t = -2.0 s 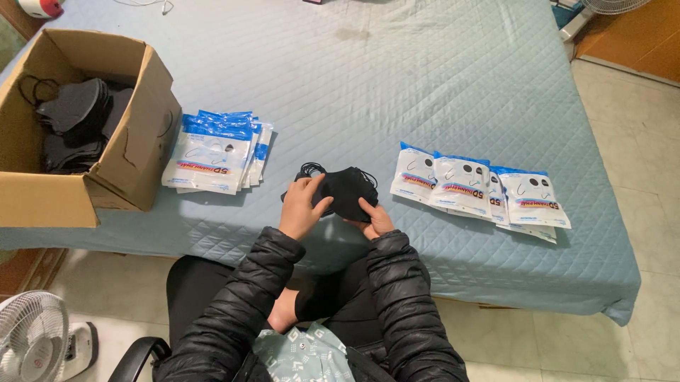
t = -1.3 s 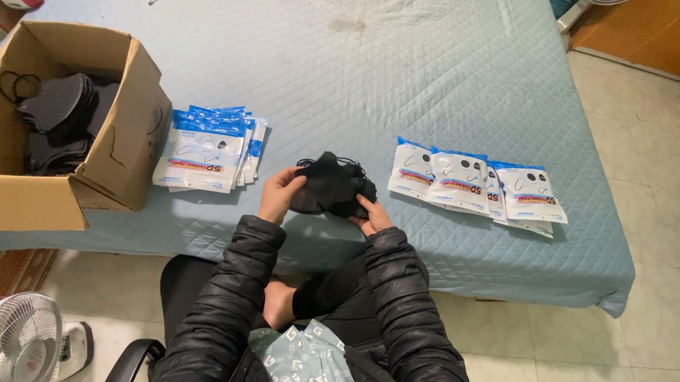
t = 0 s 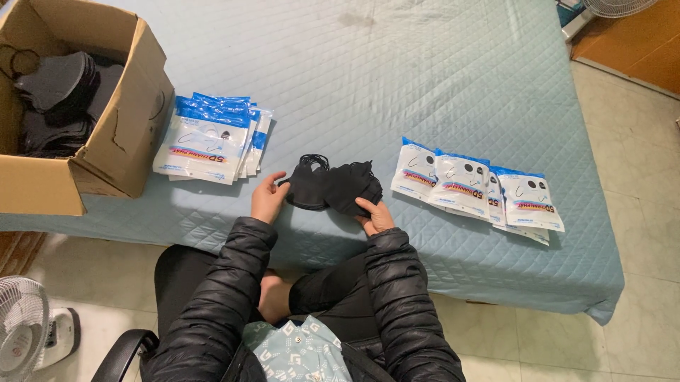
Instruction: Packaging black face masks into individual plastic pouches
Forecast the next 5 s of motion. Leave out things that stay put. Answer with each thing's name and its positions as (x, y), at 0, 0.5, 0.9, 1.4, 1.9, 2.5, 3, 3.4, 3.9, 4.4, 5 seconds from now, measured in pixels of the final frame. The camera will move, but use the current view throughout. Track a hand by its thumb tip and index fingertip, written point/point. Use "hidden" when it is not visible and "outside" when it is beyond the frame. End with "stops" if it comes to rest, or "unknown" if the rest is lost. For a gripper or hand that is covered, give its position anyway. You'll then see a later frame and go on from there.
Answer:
black face mask: hidden (336, 194) (317, 167) (307, 184) (307, 187) (303, 176) (303, 176) (303, 176) hidden hidden hidden
black face mask: hidden hidden hidden hidden hidden hidden (337, 190) (337, 191) (313, 153) (299, 180) (314, 172)
left hand: (288, 184)/(285, 173) (309, 194)/(308, 190) (290, 165)/(288, 162) (282, 185)/(283, 178) (283, 186)/(283, 177) (322, 194)/(316, 177) (330, 201)/(319, 188) (320, 200)/(317, 186) (294, 166)/(293, 154) (283, 186)/(286, 178) (281, 182)/(277, 171)
right hand: (355, 197)/(359, 186) (348, 198)/(353, 188) (353, 195)/(357, 187) (378, 184)/(370, 185) (374, 186)/(361, 187) (361, 189)/(351, 188) (357, 189)/(347, 192) (357, 189)/(349, 191) (366, 188)/(362, 185) stops

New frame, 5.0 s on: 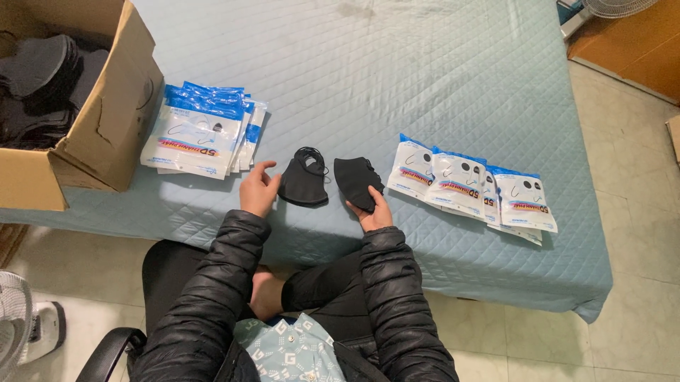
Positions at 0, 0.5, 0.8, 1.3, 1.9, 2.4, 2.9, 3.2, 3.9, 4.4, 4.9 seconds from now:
bunch of black face masks: (358, 183) (358, 181) (356, 183) (354, 183) (349, 186) (348, 190) (362, 180) (359, 181) (353, 186) (345, 190) (342, 190)
black face mask: hidden hidden hidden hidden hidden (342, 189) (316, 164) (305, 179) (303, 181) stops
left hand: (278, 177)/(274, 165) (310, 174)/(308, 173) (310, 174)/(304, 170) (309, 144)/(306, 144) (329, 175)/(324, 161) (318, 182)/(318, 176) (290, 164)/(290, 159) (280, 176)/(283, 168) stops
right hand: (369, 185)/(364, 182) (370, 186)/(365, 183) (369, 186)/(364, 183) (366, 187)/(361, 184) (357, 190)/(354, 183) (357, 187)/(355, 182) (370, 183)/(364, 181) (372, 185)/(367, 185) (363, 192)/(361, 183) (354, 195)/(354, 186) (350, 196)/(349, 187)

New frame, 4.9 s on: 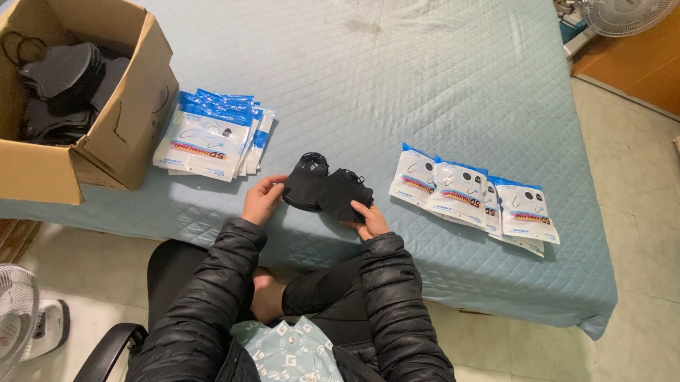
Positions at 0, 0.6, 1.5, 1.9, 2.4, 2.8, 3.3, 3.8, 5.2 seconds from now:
bunch of black face masks: (344, 195) (342, 197) (359, 190) (362, 189) (360, 190) (359, 190) (331, 204) (330, 206) (328, 211)
black face mask: hidden hidden (314, 166) (307, 184) (307, 186) (308, 180) (308, 180) hidden hidden
left hand: (282, 184)/(285, 176) (312, 199)/(308, 183) (292, 171)/(291, 160) (285, 184)/(288, 174) (286, 184)/(287, 174) (292, 187)/(282, 166) (306, 214)/(305, 168) (304, 213)/(306, 174) (303, 216)/(304, 175)
right hand: (352, 201)/(352, 193) (349, 201)/(347, 192) (365, 193)/(364, 188) (370, 194)/(370, 188) (369, 195)/(367, 189) (369, 195)/(366, 189) (342, 206)/(339, 199) (341, 208)/(339, 204) (338, 210)/(336, 205)

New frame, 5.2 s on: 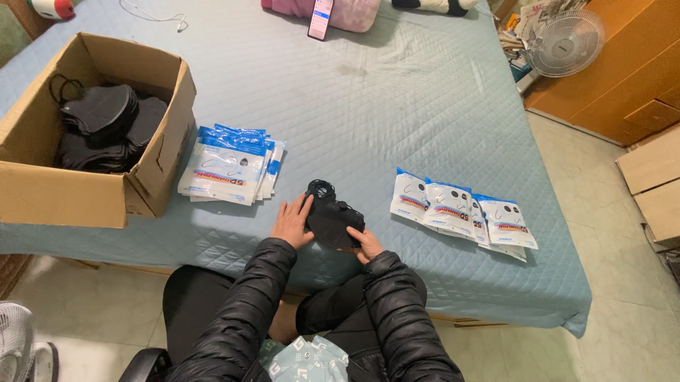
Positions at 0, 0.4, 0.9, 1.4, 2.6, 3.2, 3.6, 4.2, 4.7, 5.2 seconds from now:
bunch of black face masks: (336, 226) (336, 227) (335, 228) (335, 226) (346, 216) (363, 215) (364, 213) (357, 216) (352, 217) (348, 218)
black face mask: hidden hidden hidden hidden hidden (345, 192) (323, 202) stops
left hand: (312, 233)/(313, 195) (312, 234)/(315, 203) (311, 235)/(314, 204) (312, 235)/(314, 204) (325, 212)/(319, 198) (311, 193)/(310, 189) (293, 208)/(293, 199) (291, 206)/(294, 199) (308, 207)/(309, 197) (333, 219)/(330, 201)
right hand: (346, 225)/(343, 221) (346, 227)/(344, 224) (345, 227)/(342, 224) (345, 226)/(344, 222) (355, 220)/(354, 213) (367, 212)/(362, 213) (371, 212)/(365, 215) (377, 210)/(362, 215) (375, 208)/(357, 214) (369, 209)/(353, 214)

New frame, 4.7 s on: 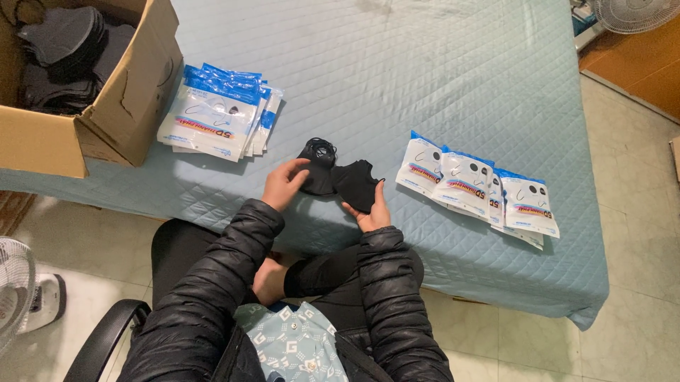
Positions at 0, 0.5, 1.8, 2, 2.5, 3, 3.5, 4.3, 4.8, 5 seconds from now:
bunch of black face masks: (355, 186) (351, 187) (363, 183) (364, 184) (363, 184) (351, 184) (336, 191) (345, 184) stops
left hand: (306, 172)/(308, 160) (333, 187)/(331, 167) (291, 171)/(292, 161) (290, 172)/(293, 162) (289, 173)/(291, 165) (309, 194)/(295, 153) (312, 197)/(307, 155) (328, 189)/(321, 163) (327, 184)/(325, 175) (321, 183)/(323, 176)
right hand: (382, 179)/(362, 182) (375, 179)/(357, 182) (384, 180)/(372, 185) (385, 180)/(372, 185) (383, 182)/(370, 184) (371, 181)/(358, 181) (356, 185)/(343, 185) (364, 184)/(354, 181) stops

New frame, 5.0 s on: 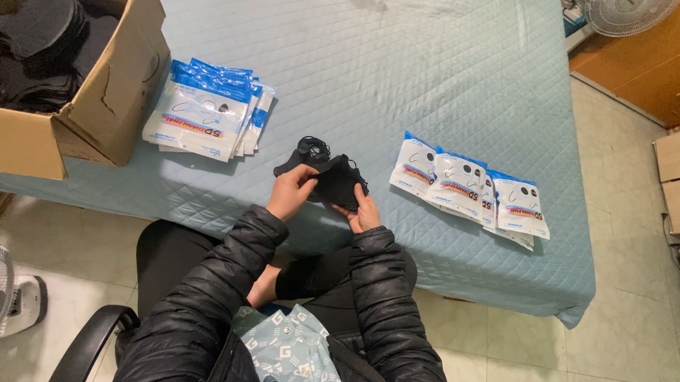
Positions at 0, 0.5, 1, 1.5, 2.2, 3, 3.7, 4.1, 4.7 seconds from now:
bunch of black face masks: (341, 185) (361, 178) (361, 179) (362, 179) (361, 179) (357, 178) (350, 178) (348, 179) (367, 178)
black face mask: (334, 180) (309, 170) (309, 172) (308, 173) (306, 174) (319, 169) (319, 169) (319, 169) hidden
black face mask: hidden hidden hidden hidden hidden hidden hidden (345, 177) (317, 153)
left hand: (315, 182)/(318, 174) (286, 171)/(286, 158) (287, 174)/(288, 161) (287, 174)/(288, 162) (286, 174)/(287, 163) (317, 171)/(315, 149) (320, 163)/(320, 146) (328, 172)/(329, 154) (295, 149)/(295, 138)
right hand: (357, 183)/(348, 181) (375, 182)/(372, 179) (377, 181)/(372, 179) (377, 181)/(370, 180) (383, 181)/(369, 181) (378, 181)/(365, 179) (372, 180)/(359, 177) (363, 181)/(354, 177) (384, 180)/(375, 179)

